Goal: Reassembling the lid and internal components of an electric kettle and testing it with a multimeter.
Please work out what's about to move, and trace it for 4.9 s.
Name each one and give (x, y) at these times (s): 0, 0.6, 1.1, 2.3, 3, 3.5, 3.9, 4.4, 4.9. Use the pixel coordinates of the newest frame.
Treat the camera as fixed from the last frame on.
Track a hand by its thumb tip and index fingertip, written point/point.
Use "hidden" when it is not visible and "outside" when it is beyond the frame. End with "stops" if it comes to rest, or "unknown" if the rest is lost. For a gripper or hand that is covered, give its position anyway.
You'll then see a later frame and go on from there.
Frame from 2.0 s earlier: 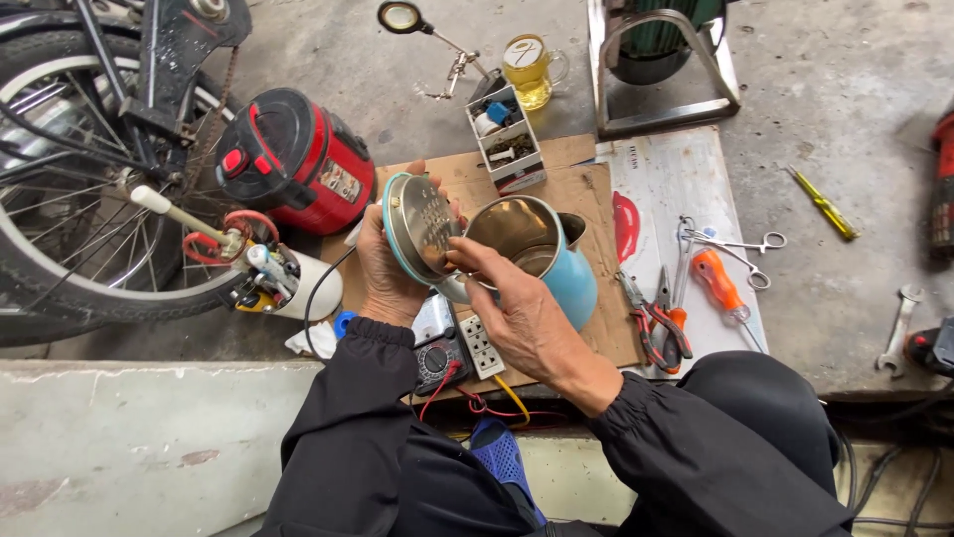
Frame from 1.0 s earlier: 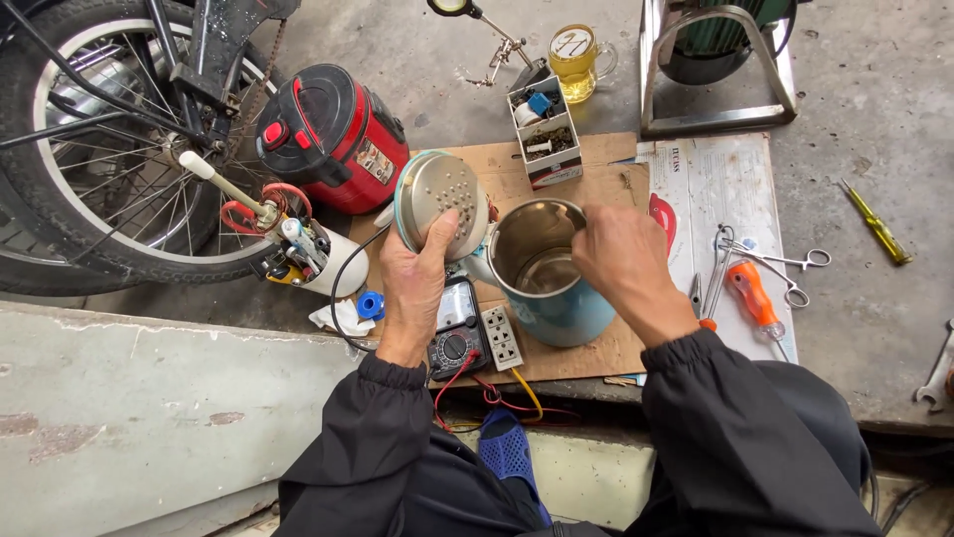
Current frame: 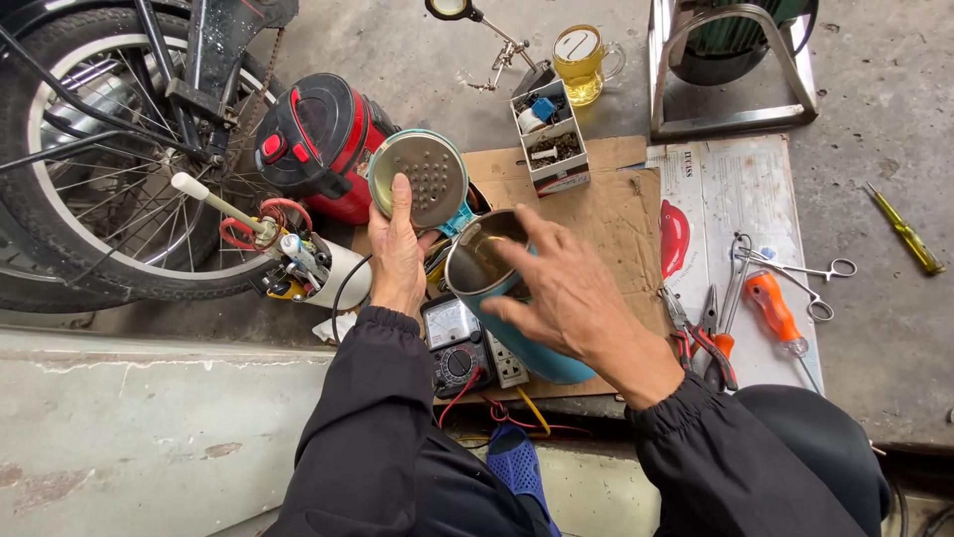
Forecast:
light blue electric kettle: (514, 298) (538, 290) (538, 289) (505, 303) (558, 397) (574, 521) (579, 529) (604, 520) (604, 521)
blue kettle lid with perforated steel underside: (417, 179) (411, 188) (411, 185) (417, 181) (483, 211) (559, 336) (564, 350) (568, 349) (573, 353)
left hand: (400, 171)/(387, 178) (454, 225)/(388, 149) (447, 223)/(383, 150) (447, 211)/(434, 211) (499, 252)/(508, 239) (564, 375)/(553, 355) (567, 385)/(567, 370) (565, 388)/(563, 368) (568, 394)/(561, 372)
right hand: (488, 307)/(499, 248) (488, 310)/(492, 267) (491, 310)/(496, 268) (490, 309)/(502, 268) (539, 405)/(582, 384) (555, 510)/(609, 505) (558, 515)/(609, 512) (610, 398)/(643, 390) (591, 385)/(600, 370)

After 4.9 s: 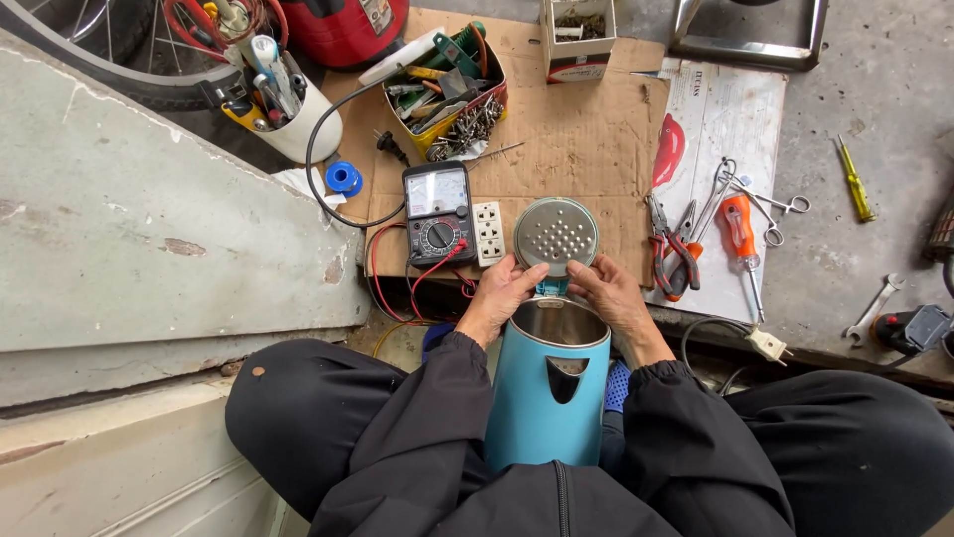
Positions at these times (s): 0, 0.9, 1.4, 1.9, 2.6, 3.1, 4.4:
light blue electric kettle: (549, 385) (550, 382) (551, 380) (552, 381) (551, 380) (551, 382) (560, 369)
blue kettle lid with perforated steel underside: (558, 236) (555, 231) (558, 229) (556, 231) (558, 230) (558, 232) (567, 304)
left hand: (549, 270)/(539, 254) (513, 252)/(518, 244) (526, 265)/(527, 246) (532, 267)/(527, 245) (529, 265)/(529, 236) (527, 265)/(530, 237) (535, 261)/(555, 258)
right hand: (569, 266)/(575, 258) (589, 260)/(584, 255) (576, 269)/(578, 256) (565, 275)/(575, 250) (554, 278)/(598, 209) (556, 277)/(598, 210) (611, 263)/(574, 269)

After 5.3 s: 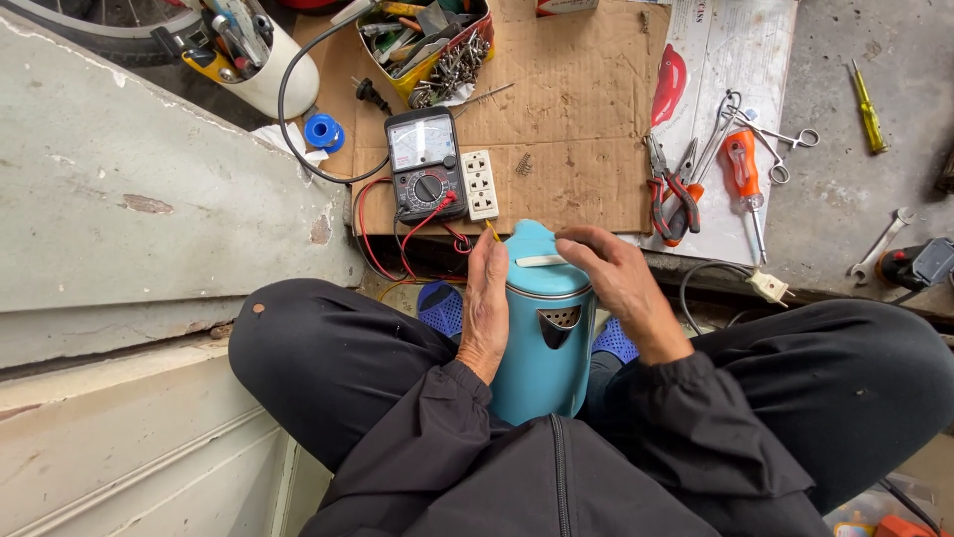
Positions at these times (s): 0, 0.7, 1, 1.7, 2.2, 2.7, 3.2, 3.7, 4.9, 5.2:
left hand: (503, 246)/(488, 224) (485, 245)/(485, 228) (494, 243)/(486, 226) (533, 258)/(488, 230) (537, 263)/(491, 233) (557, 279)/(493, 226) (553, 270)/(494, 230) (552, 271)/(497, 232) (551, 275)/(495, 229) (561, 291)/(494, 231)
right hand: (557, 246)/(559, 234) (546, 252)/(546, 228) (549, 259)/(547, 234) (592, 245)/(595, 248) (590, 244)/(583, 245) (597, 244)/(581, 244) stops

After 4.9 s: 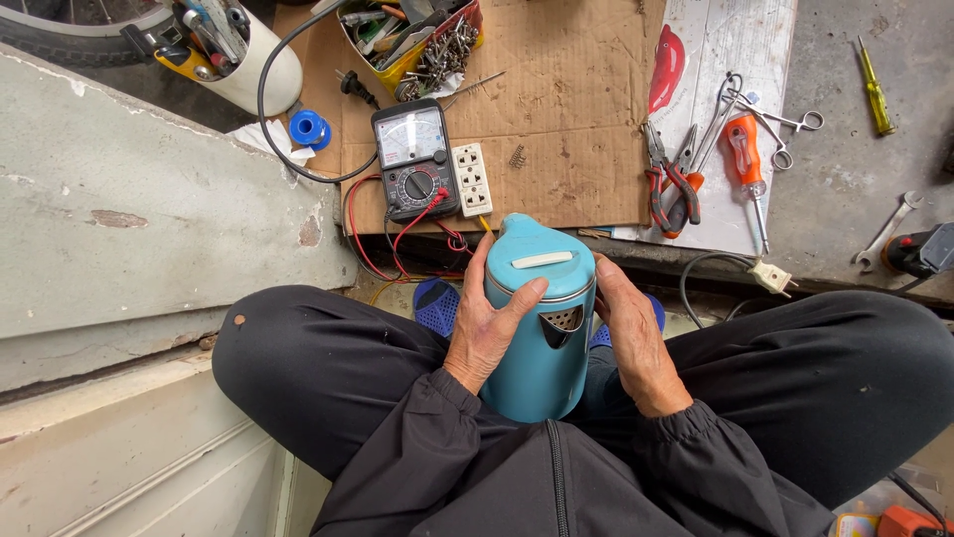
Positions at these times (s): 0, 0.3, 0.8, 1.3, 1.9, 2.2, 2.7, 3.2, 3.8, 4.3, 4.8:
light blue electric kettle: (538, 325) (539, 326) (594, 171) (565, 137) (570, 121) (569, 133) (566, 121) (567, 119) (558, 116) (561, 119) (549, 127)
blue kettle lid with perforated steel underside: (540, 260) (542, 263) (597, 172) (572, 105) (577, 96) (582, 100) (574, 74) (580, 62) (562, 36) (569, 1) outside
left hand: (549, 286)/(491, 233) (559, 303)/(489, 236) (615, 280)/(522, 103) (521, 83)/(503, 52) (583, 124)/(535, 47) (577, 115)/(586, 51) (561, 98)/(565, 21) (564, 65)/outside (548, 146)/(548, 126) (564, 162)/(546, 63) (565, 166)/outside
right hand: (599, 259)/(579, 244) (597, 261)/(580, 247) (736, 157)/(673, 114) (705, 88)/(641, 73) (699, 117)/(639, 102) (695, 119)/(638, 102) (651, 125)/(630, 105) (593, 162)/(641, 100) (598, 105)/(630, 39) (614, 46)/outside (569, 145)/(581, 122)

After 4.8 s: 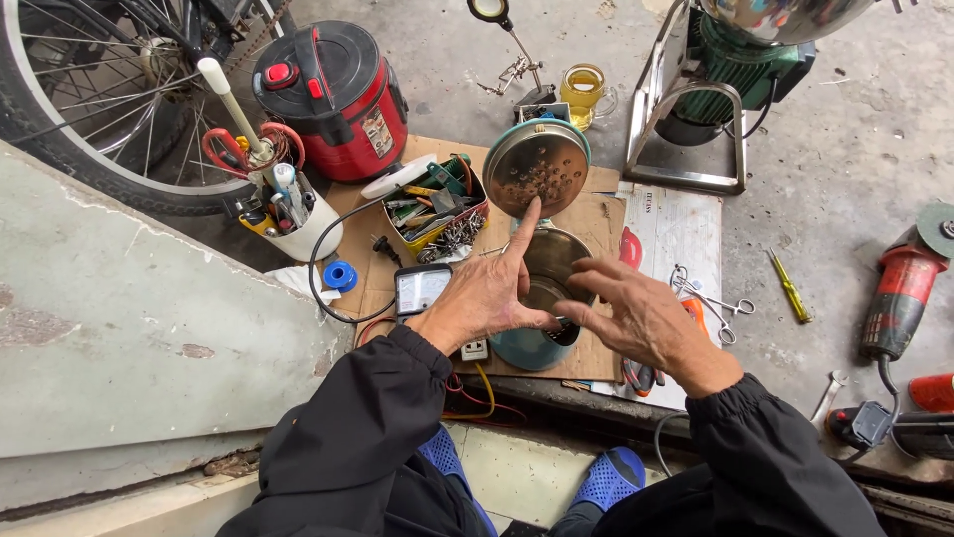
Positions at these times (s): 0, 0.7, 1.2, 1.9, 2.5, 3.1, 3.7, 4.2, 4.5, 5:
light blue electric kettle: (543, 292) (542, 271) (541, 263) (540, 264) (540, 266) (537, 262) (548, 272) (557, 273) stops
blue kettle lid with perforated steel underside: (537, 170) (543, 147) (544, 142) (550, 144) (549, 146) (551, 144) (593, 167) (601, 195) (581, 222) (558, 260)
left hand: (555, 321)/(534, 200) (542, 296)/(518, 299) (541, 286)/(515, 293) (536, 290)/(519, 295) (545, 295)/(531, 302) (538, 293)/(534, 300) (523, 305)/(512, 300) (517, 317)/(514, 305) (521, 318)/(523, 269) (524, 311)/(515, 300)
right hand: (557, 308)/(567, 289) (569, 300)/(578, 293) (558, 293)/(573, 290) (568, 295)/(568, 290) (559, 300)/(562, 298) (549, 297)/(560, 295) (543, 319)/(551, 315) (545, 324)/(550, 307) (549, 324)/(557, 297) (550, 327)/(549, 307)

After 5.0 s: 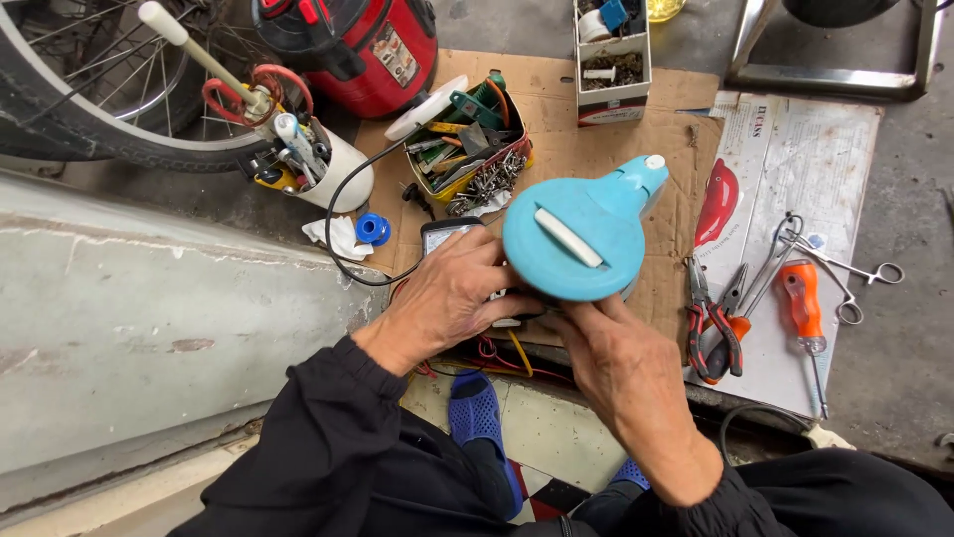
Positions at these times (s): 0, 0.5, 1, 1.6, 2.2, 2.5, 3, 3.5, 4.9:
light blue electric kettle: (569, 254) (562, 265) (561, 246) (541, 258) (544, 286) (539, 272) (542, 280) (549, 292) (573, 268)
blue kettle lid with perforated steel underside: (574, 239) (577, 229) (572, 214) (547, 224) (553, 241) (550, 220) (551, 231) (560, 240) (572, 209)
left hand: (526, 307)/(518, 292) (547, 312)/(539, 296) (548, 288)/(543, 284) (561, 303)/(549, 299) (510, 255)/(473, 191) (530, 260)/(492, 196) (532, 264)/(496, 201) (515, 244)/(501, 196) (577, 220)/(548, 148)
right hand: (561, 326)/(560, 301) (563, 317)/(579, 309) (555, 290)/(571, 292) (581, 345)/(570, 311) (608, 249)/(655, 213) (581, 254)/(628, 212) (581, 268)/(621, 226) (634, 273)/(645, 218) (580, 300)/(638, 241)

